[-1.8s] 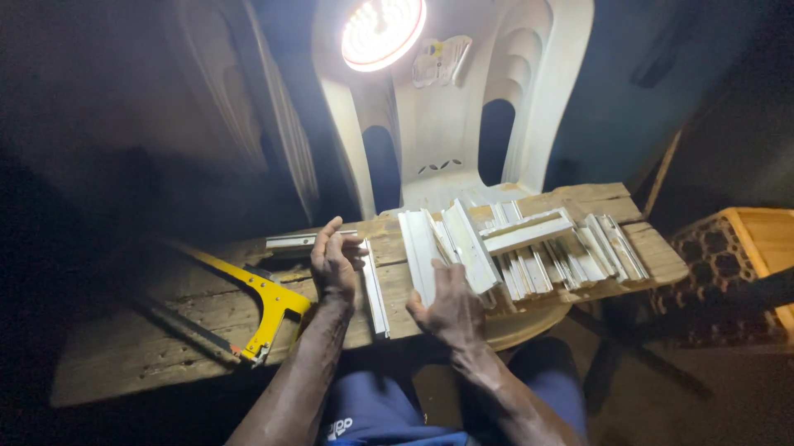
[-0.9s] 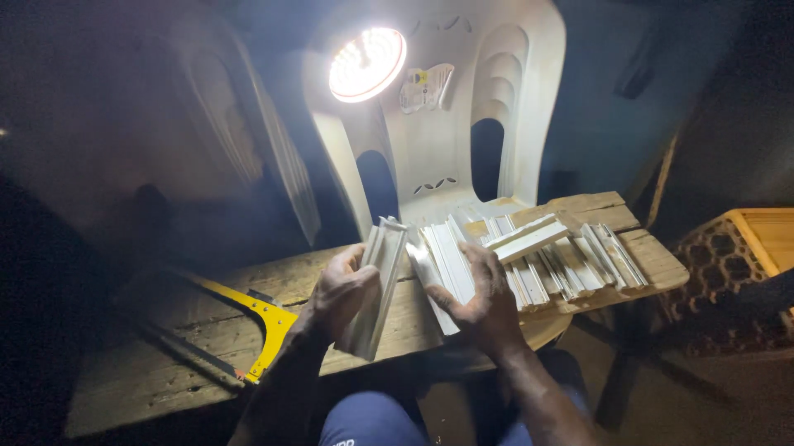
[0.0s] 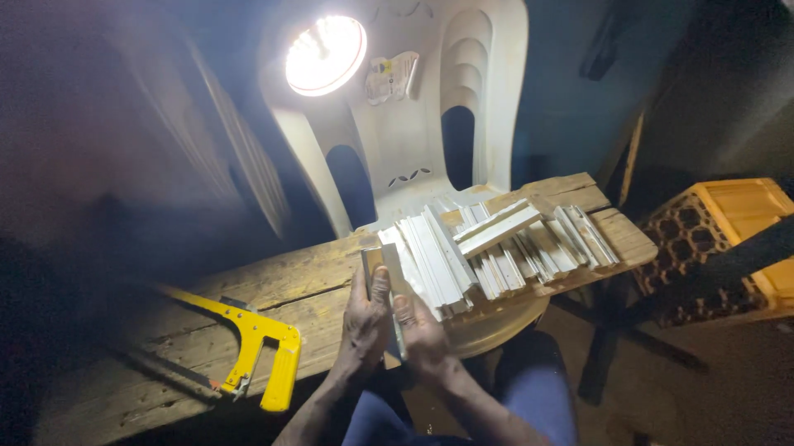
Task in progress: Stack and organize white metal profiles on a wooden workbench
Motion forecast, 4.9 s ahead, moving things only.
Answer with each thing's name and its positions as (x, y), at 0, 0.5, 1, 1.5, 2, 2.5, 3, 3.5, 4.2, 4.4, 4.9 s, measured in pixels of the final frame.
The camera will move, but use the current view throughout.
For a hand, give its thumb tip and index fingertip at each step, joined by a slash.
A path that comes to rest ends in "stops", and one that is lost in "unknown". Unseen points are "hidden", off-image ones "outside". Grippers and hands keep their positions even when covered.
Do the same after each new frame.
short white metal profile: (373, 279) (350, 297) (352, 308) (326, 314) (331, 314) (299, 307) (273, 313) (251, 313) (225, 314) (204, 326) (204, 326)
short white metal profile: (397, 285) (457, 271) (381, 289) (375, 300) (377, 298) (375, 294) (368, 297) (347, 296) (286, 308) (258, 318) (258, 318)
white metal channel profile: (447, 254) (447, 254) (447, 254) (447, 254) (447, 254) (447, 254) (447, 254) (447, 254) (447, 254) (434, 245) (430, 247)
left hand: (381, 269)/(383, 256) (347, 250)/(371, 268) (351, 274)/(343, 272) (321, 284)/(316, 265) (340, 296)/(338, 277) (363, 339)/(362, 326) (377, 352)/(373, 321) (369, 341)/(370, 332) (351, 344)/(346, 329) (354, 344)/(346, 328) (347, 340)/(349, 330)
right hand: (396, 294)/(376, 296) (450, 278)/(454, 276) (382, 289)/(395, 270) (385, 322)/(391, 307) (397, 318)/(388, 297) (396, 350)/(377, 319) (403, 322)/(386, 308) (388, 328)/(388, 299) (418, 283)/(426, 268) (411, 302)/(432, 275) (459, 270)/(463, 278)

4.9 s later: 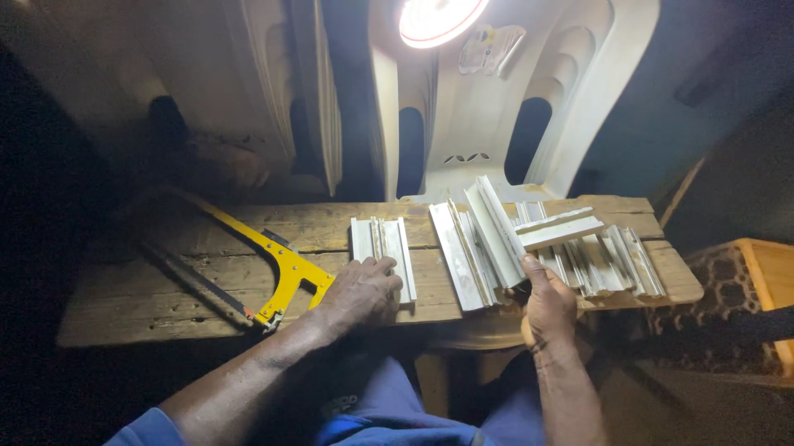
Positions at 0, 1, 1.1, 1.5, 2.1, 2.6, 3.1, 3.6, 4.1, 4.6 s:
white metal channel profile: (455, 256) (455, 256) (455, 256) (424, 262) (414, 267) (409, 264) stops
stained white metal profile: (478, 251) (478, 251) (478, 251) (454, 250) (460, 257) stops
left hand: (390, 303)/(393, 294) (410, 318)/(407, 289) (411, 316)/(398, 286) (385, 307)/(378, 284) (379, 311)/(378, 286) (371, 280)/(363, 237) (361, 286)/(366, 257) (326, 282)/(336, 244) (314, 289)/(285, 262) (267, 316)/(273, 282)
right hand: (530, 261)/(528, 270) (484, 275)/(475, 283) (482, 279)/(473, 280) (456, 287)/(447, 291) (413, 308)/(433, 296) (420, 301)/(424, 286) (420, 294)/(419, 274) stops

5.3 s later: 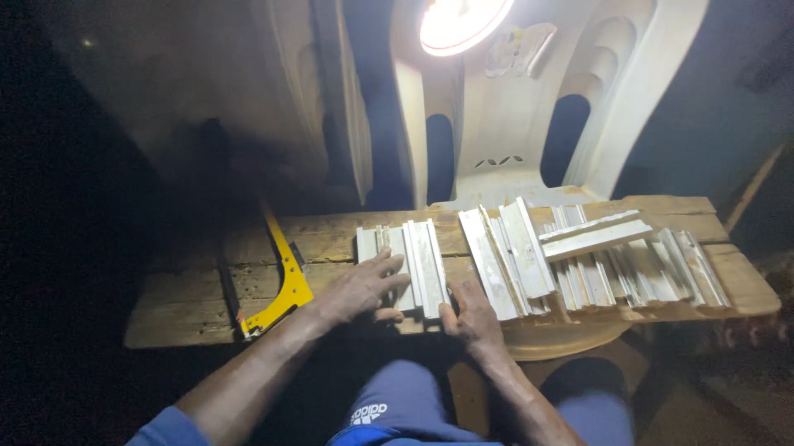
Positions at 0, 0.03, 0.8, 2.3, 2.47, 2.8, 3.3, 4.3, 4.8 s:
short white metal profile: (368, 250) (368, 249) (358, 262) stops
stained white metal profile: (490, 264) (490, 264) (482, 254) (446, 269) stops
white metal channel profile: (526, 248) (526, 248) (526, 248) (526, 248) (525, 248) (527, 248) (477, 267) stops
left hand: (402, 321)/(411, 279) (399, 322)/(409, 280) (418, 324)/(421, 272) stops
right hand: (440, 304)/(444, 284) (439, 304)/(443, 283) (481, 288)/(492, 269) (527, 274)/(556, 251) (536, 275)/(552, 264) (544, 279)/(548, 272) (485, 294)/(500, 290) (506, 297)/(526, 284) (511, 299)/(530, 285)

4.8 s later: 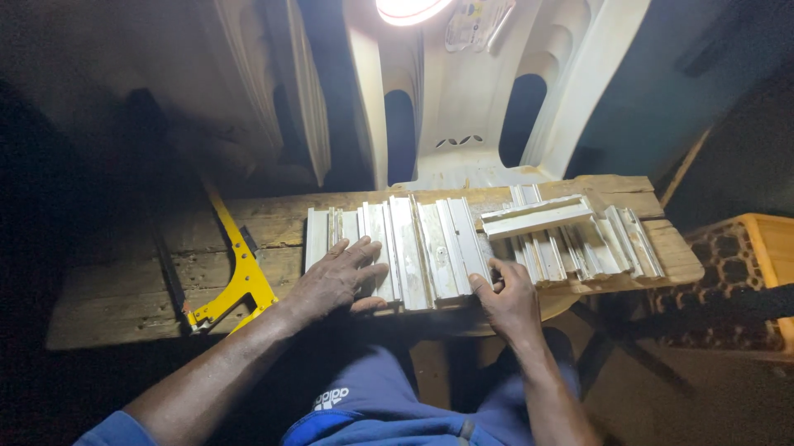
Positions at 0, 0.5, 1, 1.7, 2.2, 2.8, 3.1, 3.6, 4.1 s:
left hand: (387, 306)/(388, 268) (387, 305)/(388, 267) (407, 311)/(408, 287) (406, 331)/(421, 289) (405, 330)/(421, 290) (402, 326)/(417, 291) (405, 327)/(418, 290) (403, 324)/(418, 291) (402, 318)/(419, 289)
right hand: (472, 278)/(491, 263) (493, 267)/(497, 263) (509, 257)/(507, 256) (479, 298)/(477, 273) (498, 270)/(495, 256) (476, 192)/(470, 188) (470, 198)/(470, 188) (464, 281)/(481, 257) (469, 255)/(458, 243)

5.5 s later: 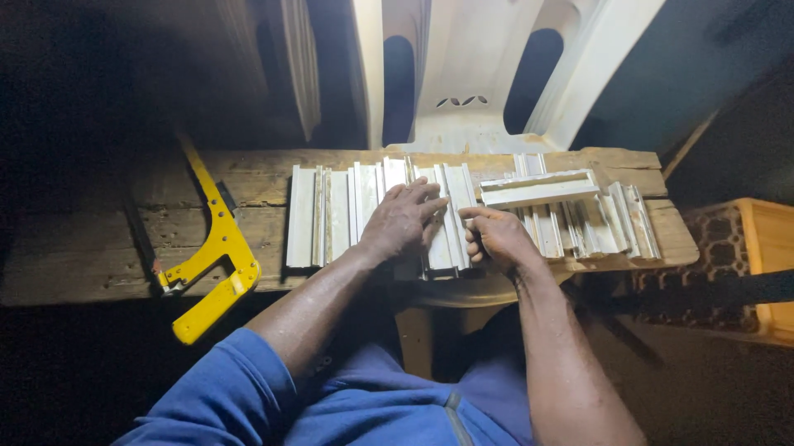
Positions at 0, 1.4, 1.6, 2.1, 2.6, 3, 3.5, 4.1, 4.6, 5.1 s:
white slotted metal profile: (538, 188) (497, 187) (480, 191) (468, 191) (474, 192) (479, 192) stops
left hand: (439, 225)/(447, 204) (461, 197)/(464, 180) (467, 209)/(466, 194) (454, 209)/(468, 197) (461, 208)/(464, 195) (468, 211)/(467, 198) (470, 217)/(463, 194) (465, 217)/(460, 194) (464, 215)/(464, 197) (457, 213)/(463, 198)
right hand: (467, 225)/(456, 218) (492, 211)/(486, 229) (478, 210)/(471, 227) (474, 210)/(463, 213) (471, 216)/(464, 216) (470, 217)/(466, 219) (472, 220)/(466, 234) (471, 220)/(464, 226) (462, 223)/(464, 219) (461, 224)/(465, 217)

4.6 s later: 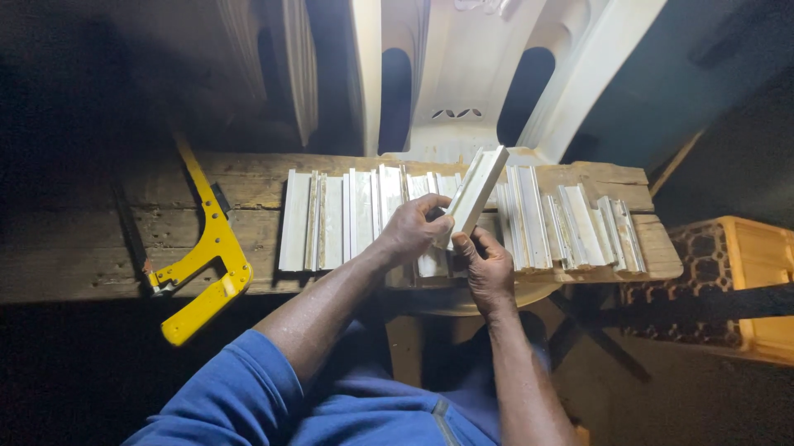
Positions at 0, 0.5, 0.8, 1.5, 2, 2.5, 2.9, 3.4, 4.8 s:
white slotted metal profile: (474, 197) (475, 200) (475, 200) (474, 200) (475, 200) (475, 197) (484, 195) (513, 205) (471, 190)
left hand: (456, 223)/(457, 206) (450, 221)/(455, 206) (447, 220)/(454, 205) (447, 221)/(455, 206) (446, 222)/(454, 207) (445, 217)/(450, 195) (455, 214)/(462, 203) (443, 210)/(452, 203) (438, 187)/(452, 192)
right hand: (454, 231)/(456, 227) (454, 232)/(457, 225) (451, 230)/(457, 221) (452, 234)/(456, 228) (451, 233)/(456, 227) (465, 228)/(459, 235) (471, 250)/(462, 232) (469, 250)/(476, 230) (458, 235)/(458, 212)

